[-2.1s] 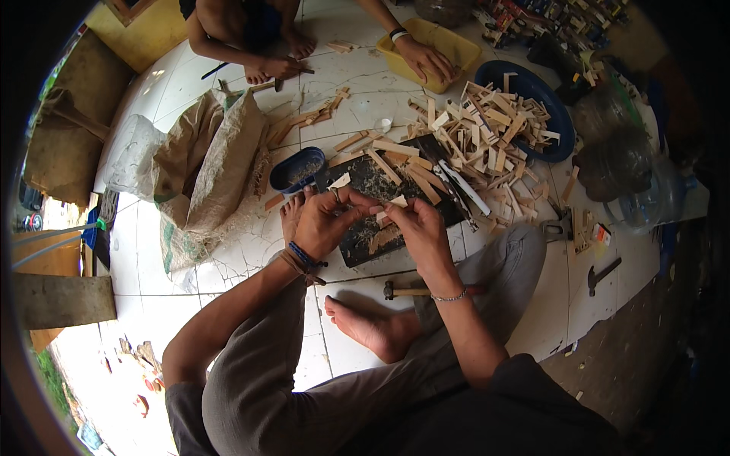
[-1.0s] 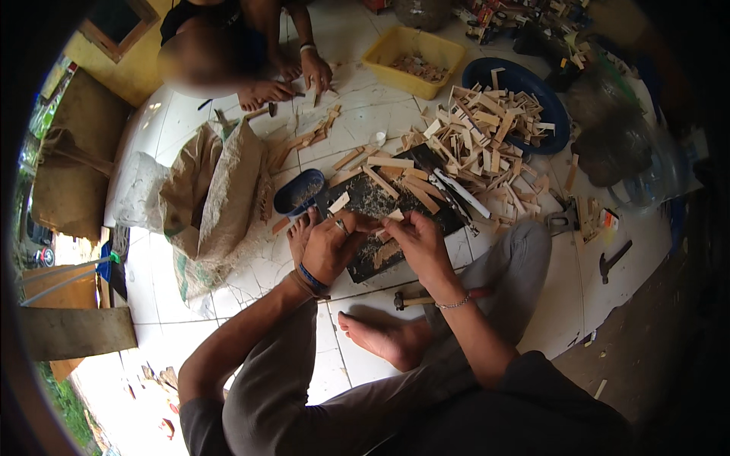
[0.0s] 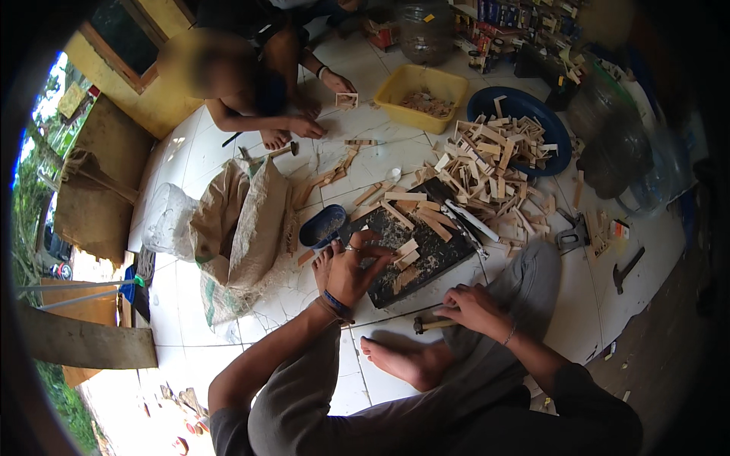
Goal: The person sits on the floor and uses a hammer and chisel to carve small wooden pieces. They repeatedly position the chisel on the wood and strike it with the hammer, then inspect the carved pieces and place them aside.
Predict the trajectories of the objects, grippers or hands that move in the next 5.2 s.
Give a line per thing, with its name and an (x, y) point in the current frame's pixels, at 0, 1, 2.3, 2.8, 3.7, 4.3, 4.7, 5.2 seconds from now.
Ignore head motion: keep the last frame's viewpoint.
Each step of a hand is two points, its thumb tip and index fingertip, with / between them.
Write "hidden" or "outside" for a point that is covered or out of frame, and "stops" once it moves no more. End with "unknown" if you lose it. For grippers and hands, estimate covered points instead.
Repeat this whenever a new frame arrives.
wooden-handled hammer with red grip: (447, 323) (450, 256) (456, 256) (432, 226) stops
joined wooden strip piece: (405, 253) (391, 236) (396, 239) (404, 252) (413, 249) (410, 251) stops
left hand: (387, 259)/(374, 238) (403, 253)/(390, 230) (404, 253)/(390, 237) (403, 254)/(395, 235) (415, 263)/(409, 243) (409, 266)/(403, 248) stops
right hand: (437, 310)/(449, 300) (477, 273)/(450, 246) (475, 274)/(457, 245) (416, 239)/(427, 246) (418, 234)/(431, 241) (415, 236)/(428, 242) (415, 237)/(428, 242) (415, 237)/(421, 239)

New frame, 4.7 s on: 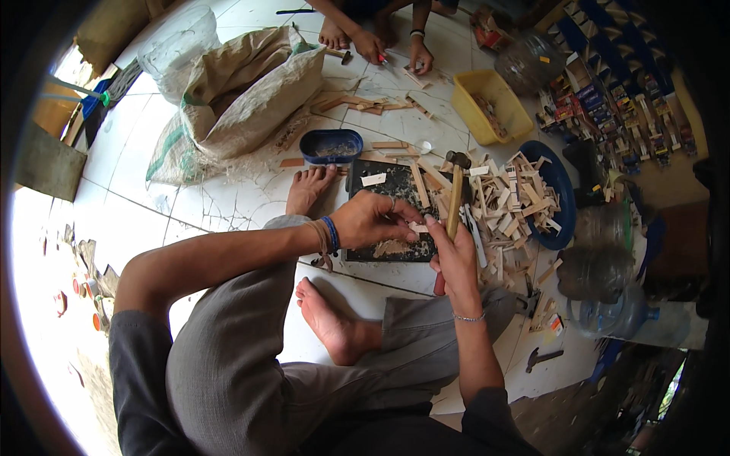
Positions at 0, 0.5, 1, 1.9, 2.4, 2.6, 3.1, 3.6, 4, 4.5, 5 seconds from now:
wooden-handled hammer with red grip: (452, 220) (448, 217) (442, 224) (441, 219) (441, 217) (440, 217) (442, 216) (441, 216) (440, 215) (437, 211) (433, 215)
left hand: (413, 240)/(418, 222) (406, 236)/(414, 223) (411, 239)/(415, 228) (413, 238)/(421, 223) (414, 237)/(420, 223) (413, 237)/(419, 223) (413, 237)/(419, 223) (413, 238)/(419, 222) (413, 242)/(416, 229) (407, 239)/(413, 236) (399, 238)/(408, 236)
right hand: (430, 217)/(435, 228) (429, 217)/(431, 222) (430, 221)/(423, 229) (431, 219)/(421, 221) (430, 219)/(420, 219) (430, 219)/(420, 218) (430, 219)/(421, 220) (429, 219)/(421, 218) (427, 219)/(421, 222) (420, 217)/(418, 224) (416, 217)/(415, 222)

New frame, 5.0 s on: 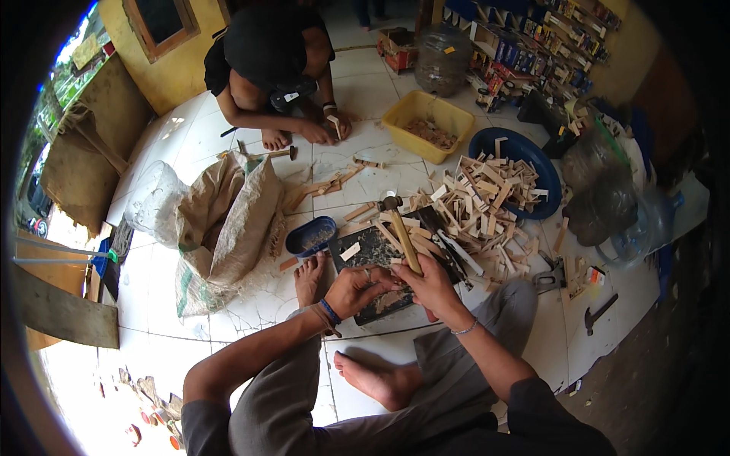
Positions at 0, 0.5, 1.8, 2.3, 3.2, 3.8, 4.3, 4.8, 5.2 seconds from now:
wooden-handled hammer with red grip: (411, 256) (440, 281) (459, 293) (457, 299) (481, 293) (462, 293) (449, 293) stops
joined wooden strip piece: (391, 277) (397, 270) (399, 265) stops
left hand: (388, 290)/(395, 285) (393, 289)/(398, 284) (394, 286)/(399, 282) (400, 285)/(392, 269) (401, 283)/(391, 261) stops
right hand: (395, 266)/(400, 269) (452, 298)/(446, 268) (465, 312)/(457, 283) (468, 315)/(457, 290) (473, 304)/(476, 273) (463, 311)/(457, 283) (461, 312)/(449, 284) (460, 316)/(449, 286) (463, 311)/(455, 281)

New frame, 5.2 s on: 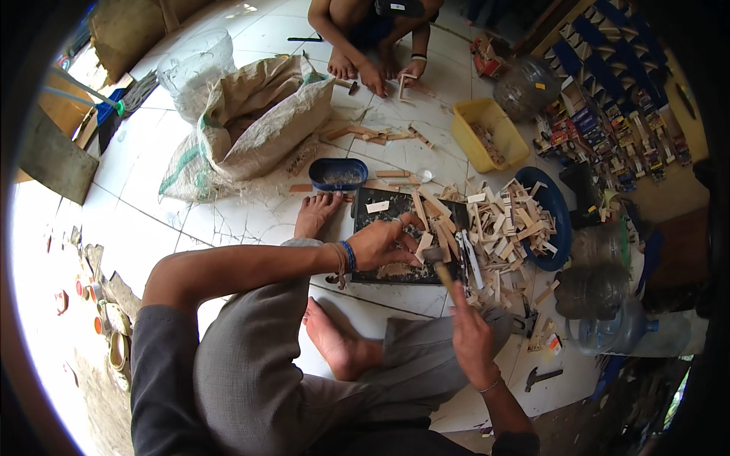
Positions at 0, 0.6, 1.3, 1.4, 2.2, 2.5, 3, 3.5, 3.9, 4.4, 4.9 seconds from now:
wooden-handled hammer with red grip: (452, 292) (468, 292) (404, 332) (394, 325) (404, 318) stops
joined wooden strip piece: (424, 246) (422, 247) (404, 216) (407, 207) (450, 244) (454, 236) (469, 219) (483, 226) (481, 221) (476, 228) (474, 226)
left hand: (415, 261)/(418, 231) (413, 260)/(417, 231) (418, 212)/(415, 204) (424, 196)/(424, 194) (460, 243)/(457, 233) (456, 263)/(460, 227) (462, 216)/(463, 200) (473, 222)/(479, 213) (478, 221)/(486, 193) (470, 230)/(478, 199) (464, 229)/(467, 197)
right hand: (457, 313)/(467, 282) (459, 309)/(472, 280) (407, 342)/(415, 332) (395, 335)/(402, 324) (469, 263)/(483, 235) (485, 250)/(491, 228) (497, 246)/(498, 226) (500, 246)/(503, 231) (498, 246)/(503, 227) (490, 252)/(503, 227) (492, 251)/(505, 227)

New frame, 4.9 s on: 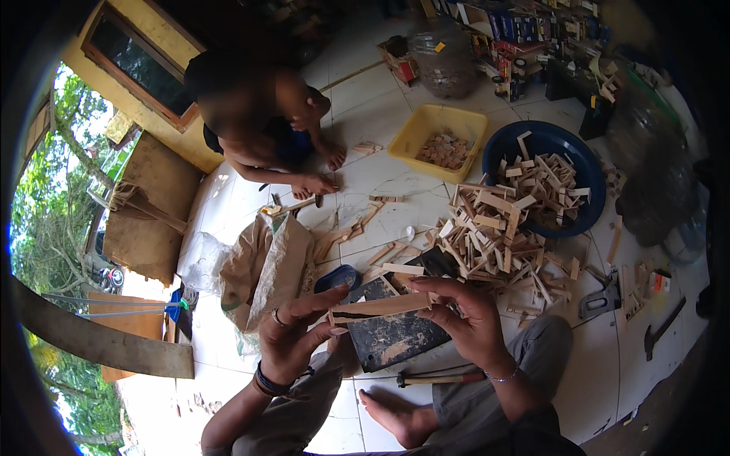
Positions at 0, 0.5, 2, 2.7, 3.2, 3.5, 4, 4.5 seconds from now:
joined wooden strip piece: (380, 308) (357, 312) (407, 266) (409, 272) (397, 279) stops
short pale wood piece: hidden hidden (358, 304) (358, 304) (358, 304) (358, 304) (365, 301) (375, 297)
short tan wood piece: hidden hidden hidden hidden (423, 275) (430, 266) (409, 277) (380, 309)
left hand: (337, 334)/(326, 307) (313, 322)/(306, 308) (384, 338)/(387, 321) (408, 277)/(409, 253) (391, 279)/(396, 268) (372, 293)/(370, 283) (355, 304)/(357, 289) (368, 309)/(366, 285)
right hand: (424, 314)/(416, 285) (396, 331)/(392, 311) (443, 295)/(443, 279) (435, 284)/(438, 270) (431, 279)/(431, 271) (438, 270)/(436, 262) (416, 286)/(412, 275) (389, 313)/(385, 307)

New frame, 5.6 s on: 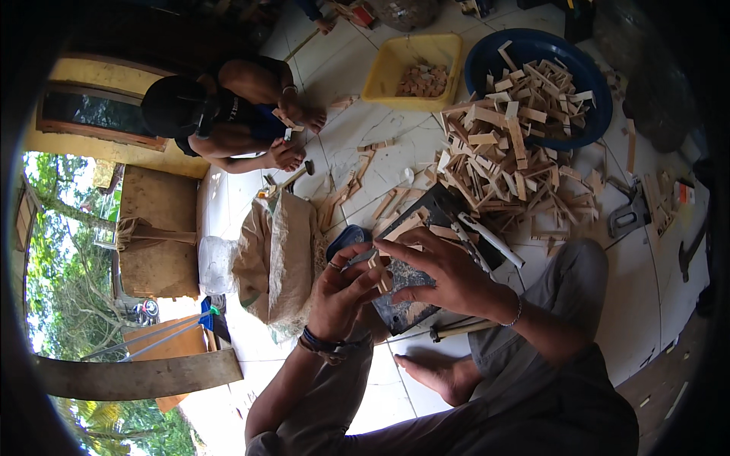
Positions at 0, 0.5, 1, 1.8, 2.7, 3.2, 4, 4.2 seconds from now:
joined wooden strip piece: (401, 228) (401, 228) (401, 228) (390, 225) (382, 291) (385, 332) hidden hidden
short pale wood piece: (380, 275) (389, 281) (380, 285) (429, 245) (419, 279) stops
short tan wood piece: (384, 280) (392, 288) (384, 287) (433, 244) (417, 280) (421, 304) (423, 228) (415, 230)
left hand: (371, 276)/(365, 247) (386, 282)/(375, 250) (379, 297)/(376, 267) (398, 231)/(399, 207) (388, 300)/(380, 275) (388, 319)/(383, 296) (409, 312)/(425, 298) (408, 297)/(420, 286)
right hand: (396, 297)/(382, 250) (400, 304)/(383, 263) (385, 309)/(388, 275) (439, 254)/(438, 239) (421, 283)/(418, 273) (437, 309)/(434, 303) (428, 257)/(426, 241) (418, 252)/(419, 241)

